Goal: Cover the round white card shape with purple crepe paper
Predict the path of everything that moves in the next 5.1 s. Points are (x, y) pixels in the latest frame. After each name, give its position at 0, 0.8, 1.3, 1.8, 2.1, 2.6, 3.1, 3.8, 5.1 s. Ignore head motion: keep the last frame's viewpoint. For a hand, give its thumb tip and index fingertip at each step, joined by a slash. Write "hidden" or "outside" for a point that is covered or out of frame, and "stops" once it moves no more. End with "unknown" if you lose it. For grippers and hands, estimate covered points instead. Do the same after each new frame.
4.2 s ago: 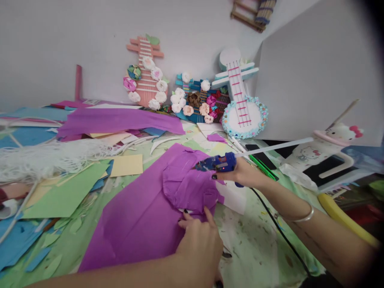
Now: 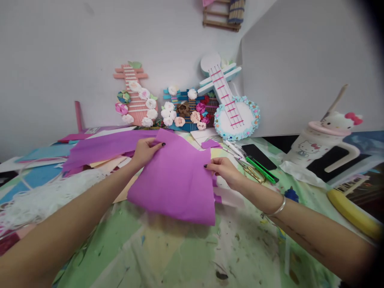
large purple crepe paper sheet: (177, 181) (179, 180) (180, 186) (179, 188) (180, 189) (179, 188) (179, 185) (184, 191) (183, 181)
left hand: (165, 144)/(164, 143) (168, 147)/(168, 147) (170, 154)/(170, 155) (170, 160)/(167, 163) (170, 162)/(166, 156) (169, 162)/(165, 152) (198, 192)/(202, 174) (195, 186)/(200, 176) (187, 187)/(191, 171)
right hand: (205, 167)/(210, 170) (205, 163)/(209, 169) (208, 170)/(214, 178) (209, 173)/(216, 179) (209, 173)/(216, 179) (209, 173)/(215, 179) (208, 172)/(215, 179) (209, 169)/(216, 176) (155, 204)/(178, 174)

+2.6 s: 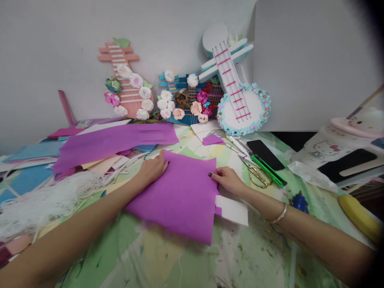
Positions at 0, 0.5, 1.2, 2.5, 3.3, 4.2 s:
large purple crepe paper sheet: (179, 194) (178, 195) (184, 201) (183, 191) stops
round purple-covered card with white tab: (229, 210) (229, 210) (229, 210) (229, 210) (229, 210) (229, 220)
left hand: (168, 162)/(163, 151) (199, 202)/(203, 180) (195, 192)/(201, 179) (187, 190)/(191, 173) (190, 193)/(192, 174) (211, 223)/(208, 220)
right hand: (211, 175)/(218, 182) (210, 175)/(217, 182) (212, 171)/(219, 179) (152, 216)/(177, 179) (176, 203)/(197, 175) (216, 183)/(218, 186)

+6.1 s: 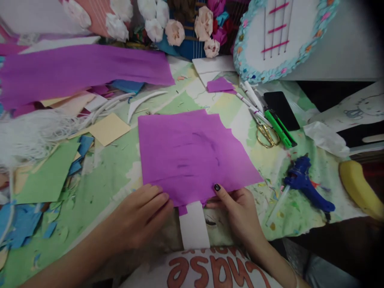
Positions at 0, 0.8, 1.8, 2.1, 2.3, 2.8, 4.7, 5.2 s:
left hand: (167, 211)/(173, 207) (156, 229)/(171, 219) (160, 216)/(174, 204) (157, 217)/(177, 203) (155, 219)/(174, 208) (161, 221)/(176, 212) (173, 218)/(180, 202) (190, 187)/(198, 176)
right hand: (214, 185)/(212, 188) (214, 194)/(212, 195) (214, 190)/(211, 187) (214, 190)/(210, 191) (214, 191)/(210, 199) (216, 195)/(209, 194) (213, 198)/(216, 228) (214, 198)/(216, 228)

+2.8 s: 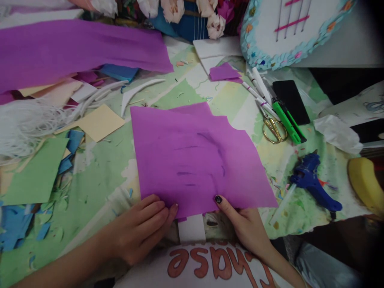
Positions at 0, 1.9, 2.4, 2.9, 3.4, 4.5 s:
large purple crepe paper sheet: (195, 160) (195, 163) (196, 162) (195, 157) (189, 155) (183, 187)
round purple-covered card with white tab: (191, 226) (191, 228) (193, 230) (194, 233) (194, 233) (193, 226)
left hand: (160, 225)/(176, 214) (173, 221)/(180, 203) (191, 188)/(200, 176) (207, 210)/(215, 169) (205, 205)/(217, 174) (111, 149)/(120, 143)
right hand: (219, 196)/(211, 194) (215, 198)/(218, 228) (217, 198)/(218, 229) (266, 173)/(255, 156) (176, 176)/(183, 142) (194, 240)/(201, 231)

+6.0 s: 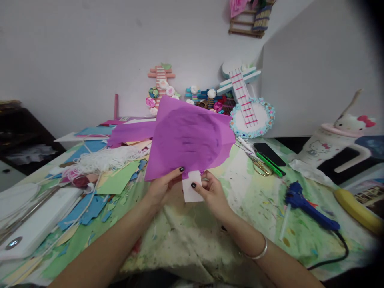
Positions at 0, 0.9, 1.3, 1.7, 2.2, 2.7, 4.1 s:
large purple crepe paper sheet: (189, 139) (194, 139) (200, 130) (168, 140) (176, 187) (177, 200) (183, 179)
round purple-covered card with white tab: (193, 146) (197, 144) (209, 137) (182, 146) (190, 191) (194, 194) (194, 194)
left hand: (183, 168)/(183, 166) (162, 158)/(163, 153) (163, 162)/(163, 160) (155, 150)/(167, 153) (168, 164)/(168, 161) unknown
right hand: (193, 183)/(201, 181) (199, 179)/(206, 177) (210, 172)/(217, 171) (221, 173)/(215, 169) (233, 187)/(219, 185) (230, 224)/(213, 225) (218, 206)/(220, 212)

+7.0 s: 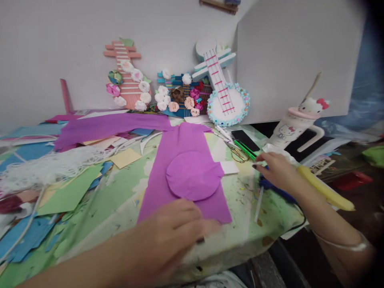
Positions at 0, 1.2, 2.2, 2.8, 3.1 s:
blue hot glue gun: (275, 187) (298, 178) (202, 205) (214, 212) (229, 211)
left hand: (190, 254)/(207, 246) (208, 287)/(225, 272) (206, 256)/(203, 225) (202, 252)/(204, 227) (201, 251)/(204, 228)
right hand: (255, 165)/(254, 163) (289, 196)/(294, 183) (201, 213)/(200, 214) (213, 220)/(218, 226) (229, 219)/(231, 224)

